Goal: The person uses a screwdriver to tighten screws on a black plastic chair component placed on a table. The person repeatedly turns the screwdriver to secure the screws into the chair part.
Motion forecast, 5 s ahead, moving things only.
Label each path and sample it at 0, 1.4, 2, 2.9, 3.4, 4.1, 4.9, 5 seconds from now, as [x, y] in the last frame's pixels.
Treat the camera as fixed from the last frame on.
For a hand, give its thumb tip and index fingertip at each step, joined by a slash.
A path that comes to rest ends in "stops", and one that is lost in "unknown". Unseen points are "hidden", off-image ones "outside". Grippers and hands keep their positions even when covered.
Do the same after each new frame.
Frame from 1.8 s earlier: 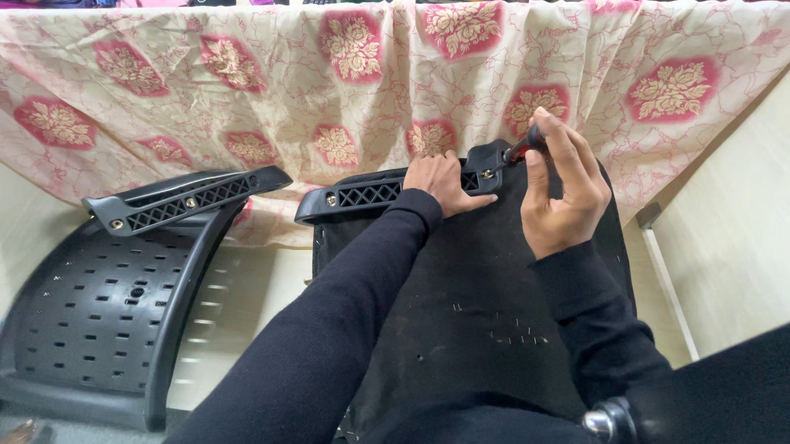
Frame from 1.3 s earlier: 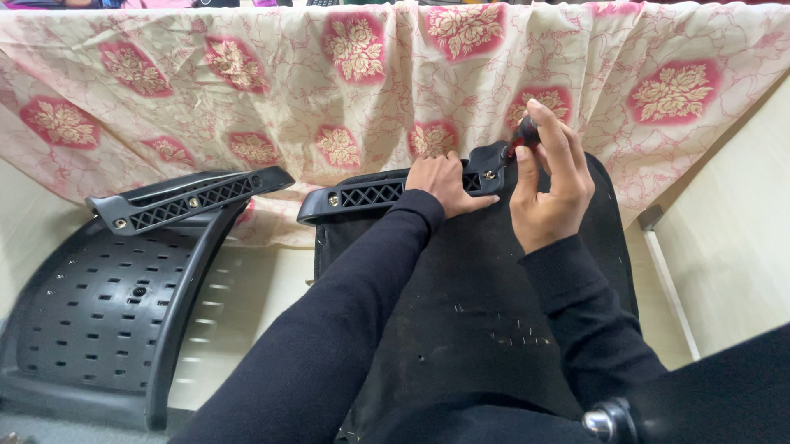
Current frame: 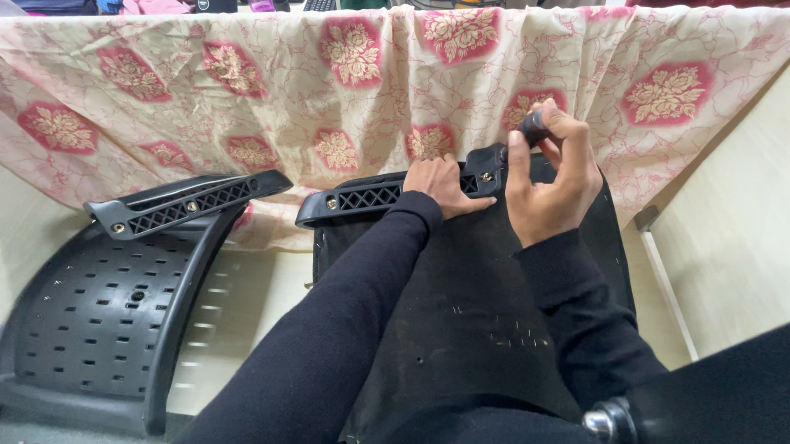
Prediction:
red and black screwdriver: [523, 138] [516, 138] [511, 136] [520, 141] [509, 144] [499, 143] [509, 145] [510, 144]
right hand: [518, 135]/[542, 115] [514, 141]/[534, 121] [505, 138]/[529, 119] [518, 141]/[541, 122] [505, 145]/[526, 125] [502, 150]/[514, 122] [521, 153]/[534, 122] [521, 148]/[536, 120]

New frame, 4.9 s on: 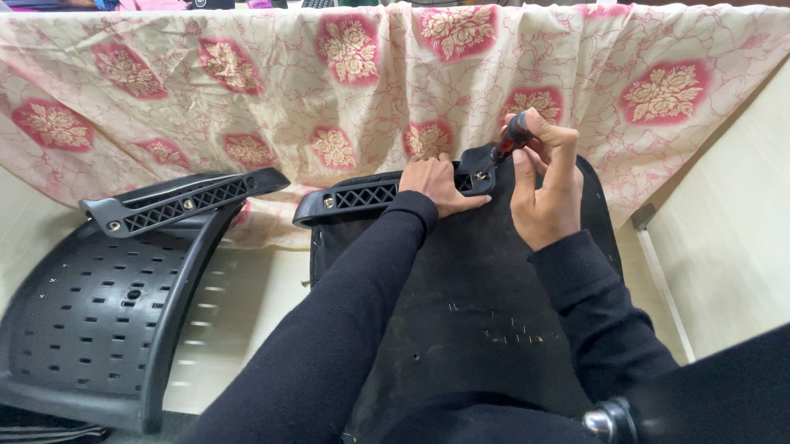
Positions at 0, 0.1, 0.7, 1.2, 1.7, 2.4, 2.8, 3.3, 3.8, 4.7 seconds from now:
red and black screwdriver: [507, 143] [508, 141] [518, 138] [503, 140] [507, 136] [503, 139] [514, 137] [516, 139] [521, 153] [524, 150]
right hand: [519, 151]/[532, 119] [519, 146]/[534, 117] [539, 141]/[551, 119] [513, 141]/[519, 117] [518, 136]/[525, 111] [509, 141]/[518, 118] [524, 135]/[543, 118] [495, 138]/[526, 117] [514, 146]/[536, 139] [519, 163]/[540, 138]

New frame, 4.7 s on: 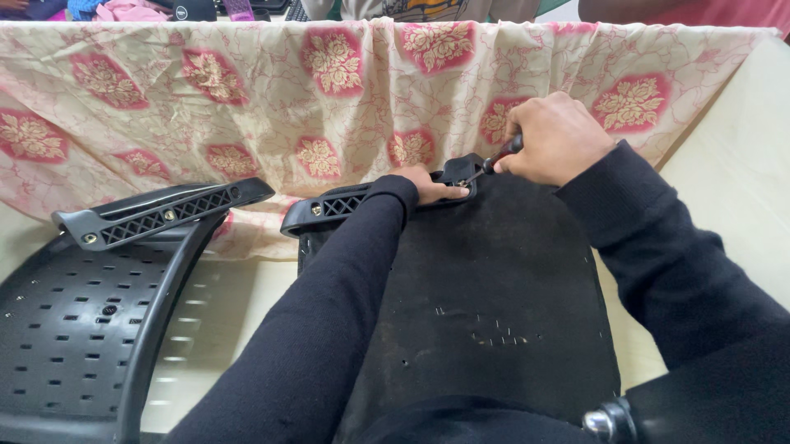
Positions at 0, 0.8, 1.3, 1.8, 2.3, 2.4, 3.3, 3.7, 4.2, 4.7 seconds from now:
red and black screwdriver: [504, 154] [489, 147] [490, 143] [487, 151] [484, 146] [487, 146] [478, 155] [482, 146] [479, 151] [468, 161]
left hand: [465, 195]/[424, 184] [464, 196]/[420, 182] [463, 196]/[419, 182] [463, 196]/[419, 183] [463, 195]/[419, 181] [462, 195]/[419, 182] [461, 196]/[419, 186] [459, 196]/[416, 189] [461, 198]/[414, 198] [458, 199]/[414, 200]
right hand: [499, 166]/[517, 143] [481, 159]/[493, 140] [468, 133]/[517, 136] [492, 165]/[490, 146] [473, 124]/[516, 128] [477, 129]/[525, 142] [468, 145]/[505, 148] [483, 153]/[483, 128] [473, 144]/[495, 134] [470, 147]/[489, 138]

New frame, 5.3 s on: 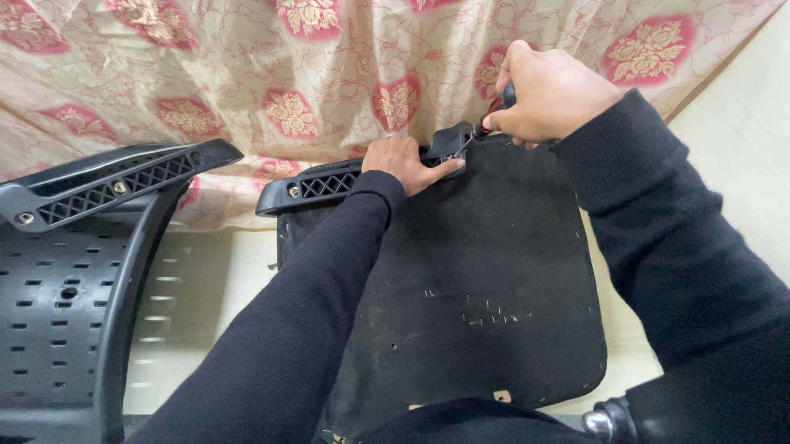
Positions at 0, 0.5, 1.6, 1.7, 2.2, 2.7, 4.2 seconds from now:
red and black screwdriver: [494, 116] [486, 107] [485, 110] [485, 110] [484, 102] [505, 104] [520, 107]
left hand: [461, 167]/[407, 168] [463, 167]/[407, 163] [465, 163]/[405, 162] [463, 163]/[405, 160] [470, 162]/[429, 129] [463, 167]/[409, 149] [474, 172]/[412, 157]
right hand: [493, 120]/[513, 84] [480, 121]/[494, 91] [481, 125]/[490, 79] [477, 126]/[488, 93] [463, 99]/[497, 85] [498, 110]/[521, 53] [518, 99]/[547, 48]

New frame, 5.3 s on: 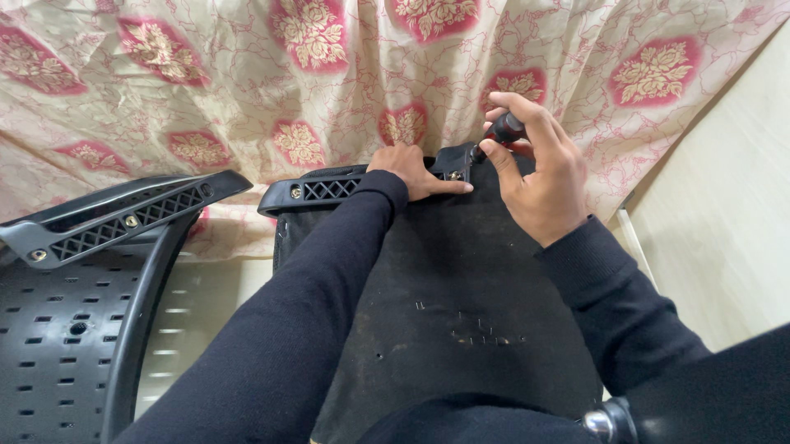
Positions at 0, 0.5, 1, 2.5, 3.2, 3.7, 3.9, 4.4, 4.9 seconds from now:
red and black screwdriver: [492, 139] [491, 148] [497, 147] [472, 139] [490, 133] [487, 141] [489, 143] [499, 148] [493, 148]
right hand: [485, 139]/[498, 92] [479, 153]/[496, 116] [492, 137]/[523, 116] [463, 142]/[483, 116] [485, 131]/[524, 102] [481, 138]/[505, 108] [485, 145]/[506, 113] [498, 148]/[528, 124] [486, 149]/[524, 126]

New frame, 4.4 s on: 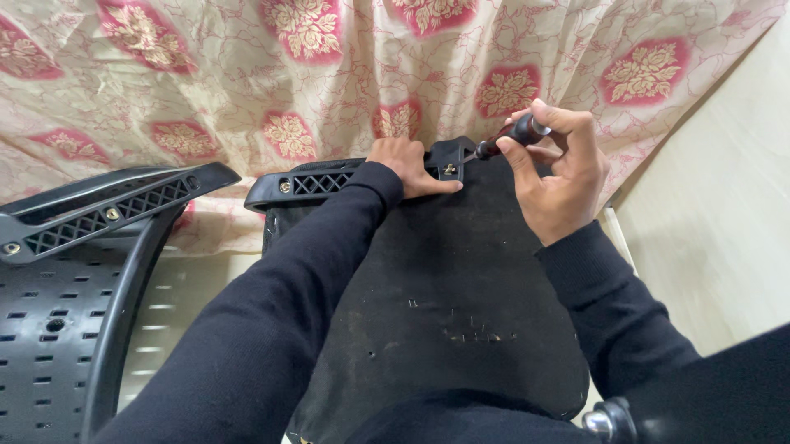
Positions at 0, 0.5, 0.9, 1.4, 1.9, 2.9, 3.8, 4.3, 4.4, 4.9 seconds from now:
red and black screwdriver: [504, 139] [497, 139] [508, 137] [497, 142] [492, 131] [489, 129] [474, 131] [476, 122] [472, 120] [470, 131]
right hand: [502, 139]/[534, 115] [490, 140]/[530, 118] [513, 122]/[559, 106] [485, 136]/[525, 122] [477, 127]/[514, 106] [471, 131]/[490, 105] [463, 126]/[503, 113] [471, 136]/[489, 110] [460, 129]/[494, 110] [471, 144]/[473, 94]

